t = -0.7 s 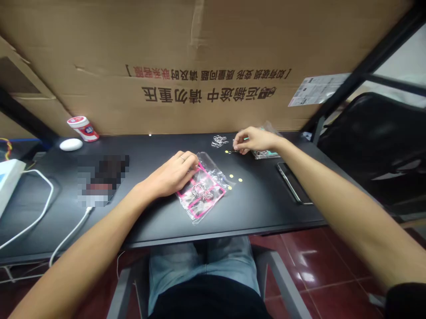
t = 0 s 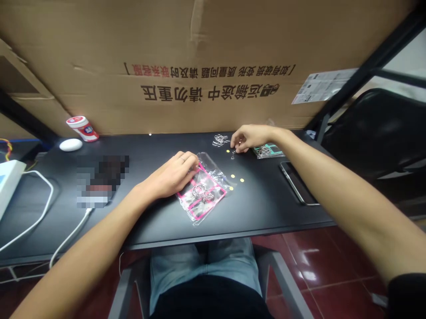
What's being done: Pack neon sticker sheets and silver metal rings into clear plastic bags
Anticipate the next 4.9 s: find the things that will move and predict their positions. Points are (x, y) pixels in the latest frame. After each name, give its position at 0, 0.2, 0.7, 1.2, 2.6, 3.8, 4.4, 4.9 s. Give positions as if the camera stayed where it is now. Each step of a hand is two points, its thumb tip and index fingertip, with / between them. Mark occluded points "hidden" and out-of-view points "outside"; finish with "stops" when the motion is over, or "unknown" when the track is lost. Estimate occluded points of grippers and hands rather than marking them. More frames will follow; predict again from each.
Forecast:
right hand: (237, 156)/(234, 151) (235, 157)/(231, 153) (236, 157)/(237, 157) (236, 160)/(240, 159) (238, 150)/(236, 150) (237, 145)/(230, 145) (222, 149)/(222, 147) (222, 149)/(217, 146)

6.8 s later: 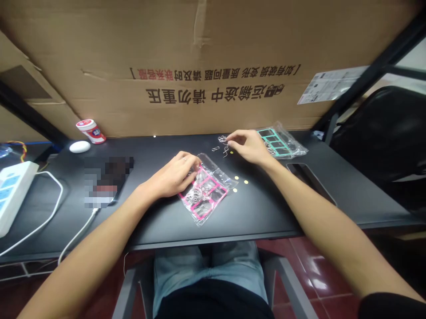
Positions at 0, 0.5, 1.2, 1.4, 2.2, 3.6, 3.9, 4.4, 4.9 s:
small bunch of silver metal rings: (226, 151) (220, 162) (220, 162) (220, 162) (224, 162) (225, 156) (226, 155) (223, 158) (222, 159)
right hand: (229, 143)/(226, 142) (225, 135)/(229, 136) (225, 159)/(216, 157) (220, 162)/(214, 161) (230, 161)/(228, 162) (230, 158)/(227, 159) (232, 158)/(232, 158) (224, 159)/(229, 159) (224, 161)/(231, 160)

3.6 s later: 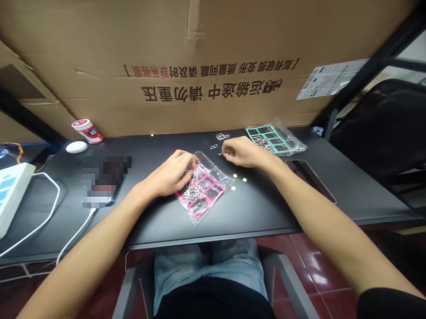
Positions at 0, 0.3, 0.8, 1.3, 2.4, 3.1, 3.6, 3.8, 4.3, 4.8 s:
cluster of silver metal rings: (222, 136) (222, 136) (222, 136) (222, 136) (222, 136) (222, 136) (222, 136) (222, 136) (220, 136) (220, 147)
small bunch of silver metal rings: (222, 154) (224, 153) (220, 156) (220, 157) (204, 171) hidden hidden hidden hidden hidden
single silver metal ring: (214, 147) (214, 147) (214, 147) (214, 147) (214, 147) (215, 150) (220, 155) (216, 151) hidden hidden
right hand: (228, 156)/(225, 157) (230, 156)/(230, 156) (222, 157)/(227, 157) (222, 159)/(229, 158) (206, 177)/(210, 173) (215, 150)/(214, 150) (221, 157)/(223, 157) (215, 156)/(219, 156) (225, 147)/(221, 134) (225, 148)/(220, 148)

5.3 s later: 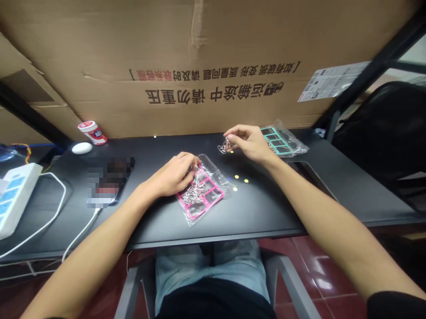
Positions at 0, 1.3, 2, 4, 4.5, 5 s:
clear plastic bag with pink sticker sheet: (200, 191) (200, 191) (200, 191) (239, 129) (268, 137) (242, 139)
left hand: (194, 173)/(195, 172) (193, 172)/(194, 171) (193, 172)/(194, 171) (182, 149)/(177, 140) (183, 152)/(179, 143) (185, 153)/(184, 149)
right hand: (226, 137)/(226, 138) (217, 156)/(213, 149) (214, 150)/(217, 151) (254, 130)/(249, 121) (277, 143)/(281, 132) (250, 138)/(249, 135)

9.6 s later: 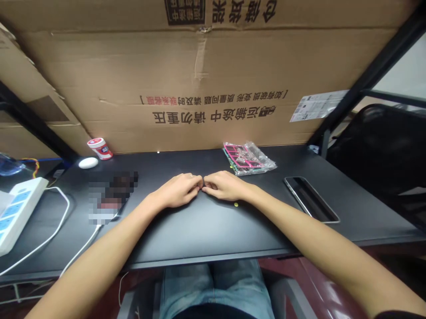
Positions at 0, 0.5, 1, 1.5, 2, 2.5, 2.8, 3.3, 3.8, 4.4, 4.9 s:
clear plastic bag with pink sticker sheet: (246, 156) (246, 156) (246, 156) (246, 156) (246, 156) (246, 154) (244, 153) (211, 175) (191, 177) (196, 185) (197, 195)
left hand: (197, 188)/(199, 190) (198, 188)/(199, 191) (198, 188)/(199, 190) (198, 187)/(199, 191) (199, 188)/(199, 190) (199, 188)/(199, 190) (199, 188)/(199, 190) (191, 162)/(191, 157) (184, 157)/(182, 155) (191, 162)/(189, 161) (190, 175)/(203, 167)
right hand: (205, 189)/(213, 191) (205, 190)/(213, 191) (205, 190)/(213, 191) (205, 189)/(212, 191) (216, 166)/(222, 170) (257, 156)/(264, 158) (254, 140)/(258, 145) (225, 152)/(230, 158) (210, 185)/(211, 166) (208, 184)/(207, 180) (205, 186)/(203, 187)

